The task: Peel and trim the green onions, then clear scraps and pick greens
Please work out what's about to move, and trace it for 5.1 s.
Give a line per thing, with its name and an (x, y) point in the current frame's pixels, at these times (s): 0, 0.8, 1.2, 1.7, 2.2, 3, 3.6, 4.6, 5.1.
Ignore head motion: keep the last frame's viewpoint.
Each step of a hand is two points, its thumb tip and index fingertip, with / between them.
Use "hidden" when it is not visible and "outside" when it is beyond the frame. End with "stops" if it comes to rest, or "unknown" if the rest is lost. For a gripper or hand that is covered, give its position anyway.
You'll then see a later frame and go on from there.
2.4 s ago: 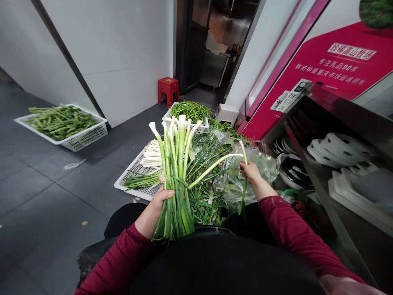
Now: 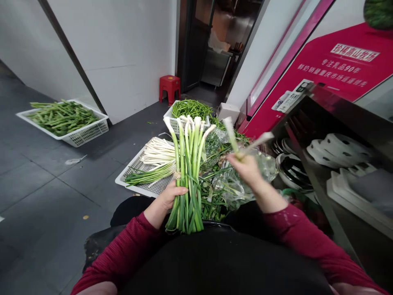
small bunch of peeled green onions: (239, 157) (221, 167) (276, 144) (238, 168) (224, 170) (246, 171) (234, 171) (250, 162) (243, 169)
left hand: (188, 192)/(194, 184) (191, 194)/(197, 182) (186, 196)/(194, 184) (186, 194)/(195, 184) (191, 182)/(200, 180) (191, 200)/(202, 181) (196, 200)/(203, 186) (192, 201)/(197, 184) (195, 203)/(199, 191)
right hand: (230, 159)/(231, 160) (223, 173)/(221, 171) (273, 136)/(269, 137) (227, 160)/(230, 162) (214, 174)/(212, 168) (236, 166)/(238, 165) (224, 167)/(226, 165) (241, 159)/(240, 160) unknown

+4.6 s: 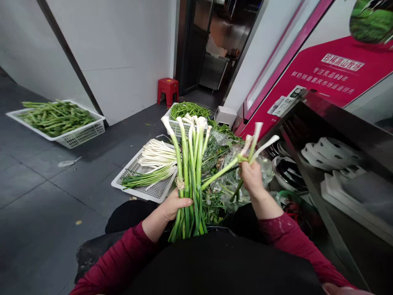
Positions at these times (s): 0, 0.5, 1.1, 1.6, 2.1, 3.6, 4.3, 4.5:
small bunch of peeled green onions: (249, 164) (242, 171) (236, 178) (250, 145) hidden (223, 166) (214, 179) (217, 184)

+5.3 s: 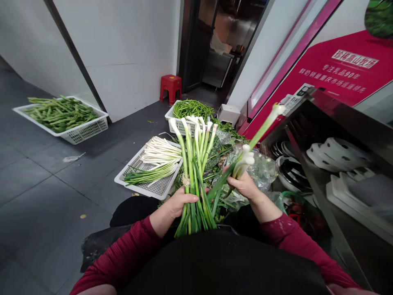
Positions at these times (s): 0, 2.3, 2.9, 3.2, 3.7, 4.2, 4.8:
large bunch of green onions: (194, 179) (184, 178) (187, 180) (188, 180) (189, 180) stops
small bunch of peeled green onions: (238, 172) (239, 172) (233, 163) (236, 163) (238, 164) (242, 163) (245, 155)
left hand: (199, 201)/(206, 190) (188, 200)/(191, 191) (189, 202)/(196, 192) (189, 202)/(197, 194) (189, 202)/(200, 191) stops
right hand: (225, 178)/(225, 177) (229, 159)/(232, 165) (224, 159)/(220, 156) (226, 159)/(224, 158) (229, 161)/(224, 156) (233, 166)/(227, 161) (235, 154)/(238, 155)

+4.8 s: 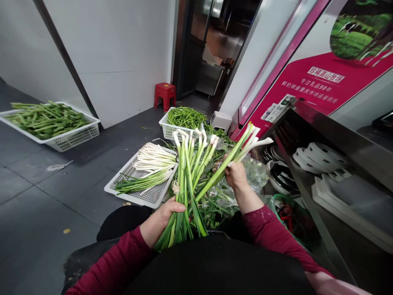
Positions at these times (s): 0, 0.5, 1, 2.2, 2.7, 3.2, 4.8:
large bunch of green onions: (184, 188) (184, 188) (183, 186) (183, 187) (175, 183) (181, 187) (181, 184)
small bunch of peeled green onions: (236, 161) (296, 137) (241, 175) hidden (248, 162) (218, 173) (256, 158)
left hand: (183, 210)/(196, 197) (185, 208)/(194, 195) (184, 205)/(193, 194) (184, 208)/(191, 194) (179, 202)/(185, 188) (185, 202)/(191, 190) (183, 203)/(189, 189)
right hand: (227, 159)/(230, 160) (288, 133)/(288, 133) (223, 175)/(221, 169) unknown

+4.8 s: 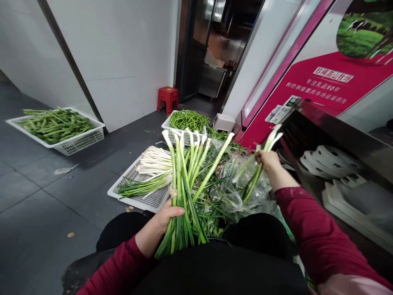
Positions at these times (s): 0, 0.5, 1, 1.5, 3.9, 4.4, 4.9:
small bunch of peeled green onions: (261, 162) (230, 176) (251, 154) (203, 189) (272, 152) (233, 192) (229, 171)
left hand: (185, 211)/(190, 196) (187, 211)/(192, 198) (189, 213)/(194, 208) (195, 205)/(198, 197) (182, 206)/(183, 203) (182, 202)/(183, 199) (187, 207)/(192, 204)
right hand: (258, 152)/(257, 152) (223, 164)/(219, 160) (233, 158)/(233, 154) (191, 188)/(198, 189) (268, 142)/(267, 144) (222, 176)/(226, 178) (223, 165)/(218, 160)

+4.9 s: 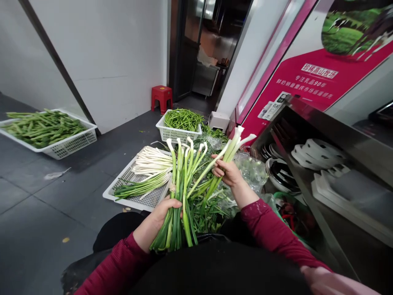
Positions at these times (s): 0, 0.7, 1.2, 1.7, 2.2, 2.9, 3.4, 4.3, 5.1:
small bunch of peeled green onions: (222, 167) (224, 180) (216, 177) (204, 183) (240, 169) (212, 174) (216, 177) hidden (219, 175)
right hand: (216, 161)/(212, 156) (217, 168)/(220, 167) (210, 168)/(207, 167) (196, 180)/(200, 183) (233, 156)/(235, 159) (207, 183)/(209, 181) (210, 187)/(212, 187) unknown

